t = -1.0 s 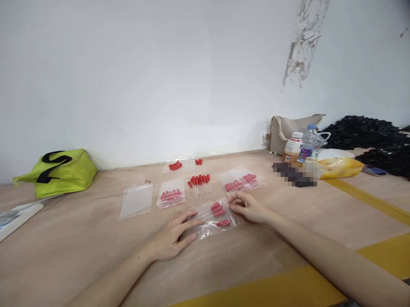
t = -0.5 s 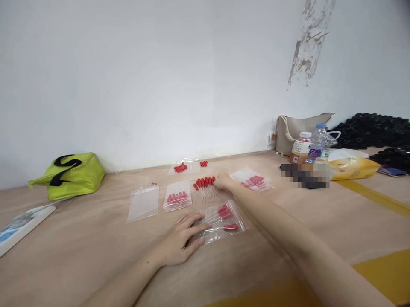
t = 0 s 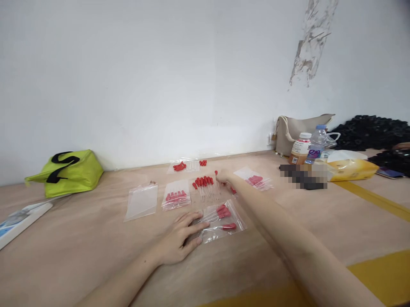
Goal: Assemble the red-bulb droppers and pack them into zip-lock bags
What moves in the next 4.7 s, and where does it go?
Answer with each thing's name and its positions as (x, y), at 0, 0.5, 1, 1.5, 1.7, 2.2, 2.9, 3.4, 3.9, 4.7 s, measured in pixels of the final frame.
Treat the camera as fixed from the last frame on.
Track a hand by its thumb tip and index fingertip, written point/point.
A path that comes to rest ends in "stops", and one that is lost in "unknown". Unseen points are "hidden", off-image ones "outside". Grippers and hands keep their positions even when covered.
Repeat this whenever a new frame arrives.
clear zip-lock bag: (221, 222) (222, 220) (221, 221) (219, 223) (218, 224) (219, 223) (225, 226) (249, 178) stops
clear zip-lock bag: (142, 202) (142, 202) (142, 202) (142, 202) (142, 202) (142, 202) (142, 202) (143, 196) (143, 195) (218, 221)
red-bulb dropper: (217, 178) (247, 194) (237, 215) (226, 219) (222, 223) hidden hidden hidden hidden hidden
left hand: (200, 239)/(209, 224) (200, 238)/(210, 224) (200, 238)/(209, 220) (201, 239)/(206, 216) (201, 239)/(206, 217) (201, 238)/(206, 216) (201, 241)/(207, 218) (153, 197)/(153, 195) (141, 203)/(142, 208) (196, 228)/(209, 219)
right hand: (212, 175)/(213, 174) (244, 193)/(249, 180) (245, 214)/(247, 210) (235, 217)/(236, 219) (231, 223)/(236, 221) (232, 214)/(240, 216) (233, 209)/(236, 211) (259, 170)/(260, 169) (261, 178)/(271, 178) (240, 195)/(238, 193)

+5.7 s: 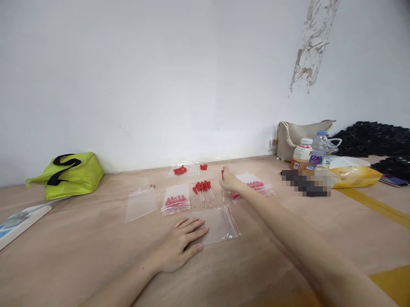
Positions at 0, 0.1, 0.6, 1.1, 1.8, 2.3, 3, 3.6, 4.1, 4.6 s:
red-bulb dropper: hidden (234, 180) (244, 204) (234, 216) (224, 221) (224, 224) (219, 231) stops
red-bulb dropper: hidden hidden hidden hidden hidden hidden hidden hidden (212, 189) (244, 191)

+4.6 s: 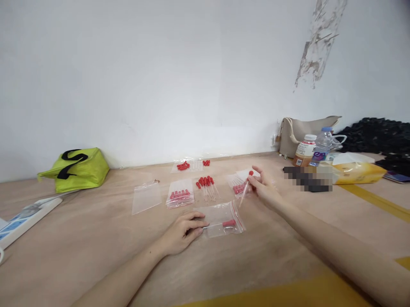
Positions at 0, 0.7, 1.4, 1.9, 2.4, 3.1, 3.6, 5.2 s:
red-bulb dropper: (247, 185) (235, 211) (221, 218) (221, 218) (220, 216) stops
red-bulb dropper: hidden hidden hidden hidden (215, 180) (247, 197) (231, 212) (222, 220)
left hand: (202, 229)/(211, 225) (202, 229)/(208, 214) (203, 230)/(211, 220) (202, 230)/(212, 225) (203, 230)/(213, 224) (203, 229)/(213, 222) (203, 230)/(210, 215) (202, 231)/(213, 221)
right hand: (248, 174)/(250, 168) (241, 211)/(241, 207) (236, 206)/(231, 206) (231, 192)/(229, 192) (207, 174)/(208, 172) (245, 195)/(254, 188) (239, 213)/(236, 210) (240, 204)/(244, 212)

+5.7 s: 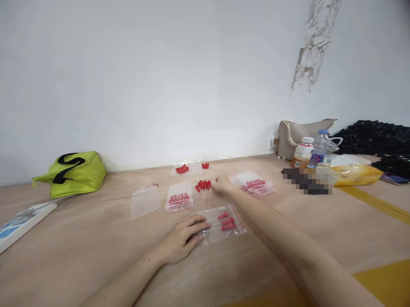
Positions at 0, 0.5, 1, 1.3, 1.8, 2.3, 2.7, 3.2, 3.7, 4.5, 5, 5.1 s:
red-bulb dropper: (216, 184) (226, 179) (247, 197) (237, 209) (230, 212) hidden hidden hidden hidden hidden hidden hidden
red-bulb dropper: hidden hidden hidden hidden hidden hidden (214, 185) (225, 183) (250, 197) (239, 207) (230, 217) (229, 218)
right hand: (213, 186)/(215, 185) (226, 178)/(225, 168) (247, 194)/(252, 187) (242, 204)/(243, 202) (235, 212)/(234, 208) (240, 201)/(238, 199) (210, 190)/(212, 191) (223, 183)/(222, 178) (247, 193)/(254, 185) (239, 209)/(241, 206) (238, 216)/(237, 212) (238, 217)/(239, 214)

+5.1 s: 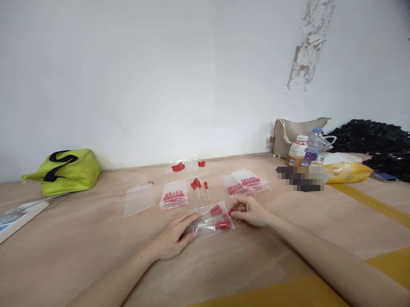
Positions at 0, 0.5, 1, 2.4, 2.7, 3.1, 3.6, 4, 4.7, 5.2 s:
clear zip-lock bag: (214, 219) (215, 220) (222, 224) (227, 185) stops
clear zip-lock bag: (139, 200) (139, 200) (139, 200) (142, 198) (163, 209) (209, 233) (208, 225) (211, 224) (208, 222) (209, 218)
red-bulb dropper: (208, 190) (208, 190) (208, 190) (207, 189) (213, 182) (244, 196) (240, 204) (235, 207) (223, 217) (221, 215)
left hand: (195, 233)/(203, 216) (194, 232)/(203, 216) (193, 227)/(202, 214) (135, 209)/(135, 215) unknown
right hand: (232, 215)/(232, 212) (227, 206)/(228, 206) (228, 208)/(226, 212) (209, 190)/(207, 187) (213, 182)/(215, 170) (245, 192)/(248, 183) (240, 200)/(246, 193) (236, 201)/(243, 198) (229, 222)/(229, 217) (229, 217)/(229, 214)

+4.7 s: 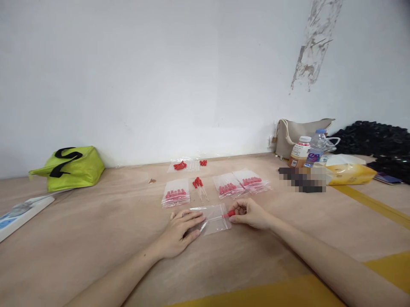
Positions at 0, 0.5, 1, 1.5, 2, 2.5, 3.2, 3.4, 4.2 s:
clear zip-lock bag: (210, 220) (211, 216) (215, 220) stops
red-bulb dropper: (225, 216) (223, 213) (220, 222) (216, 222) (216, 220) (216, 221) stops
red-bulb dropper: hidden hidden hidden hidden (204, 182) (207, 179) (239, 201) (231, 207) (221, 218)
left hand: (200, 231)/(207, 218) (200, 231)/(208, 218) (197, 235)/(204, 219) (196, 231)/(203, 221) (196, 232)/(203, 221) (195, 232)/(204, 222) (196, 231)/(203, 216) (196, 231)/(202, 212) (196, 231)/(205, 220)
right hand: (230, 220)/(230, 216) (230, 215)/(230, 212) (233, 220)/(229, 220) (235, 211)/(235, 208) (198, 187)/(203, 180) (206, 178)/(208, 171) (243, 195)/(246, 194) (237, 205)/(239, 203) (230, 214)/(229, 218)

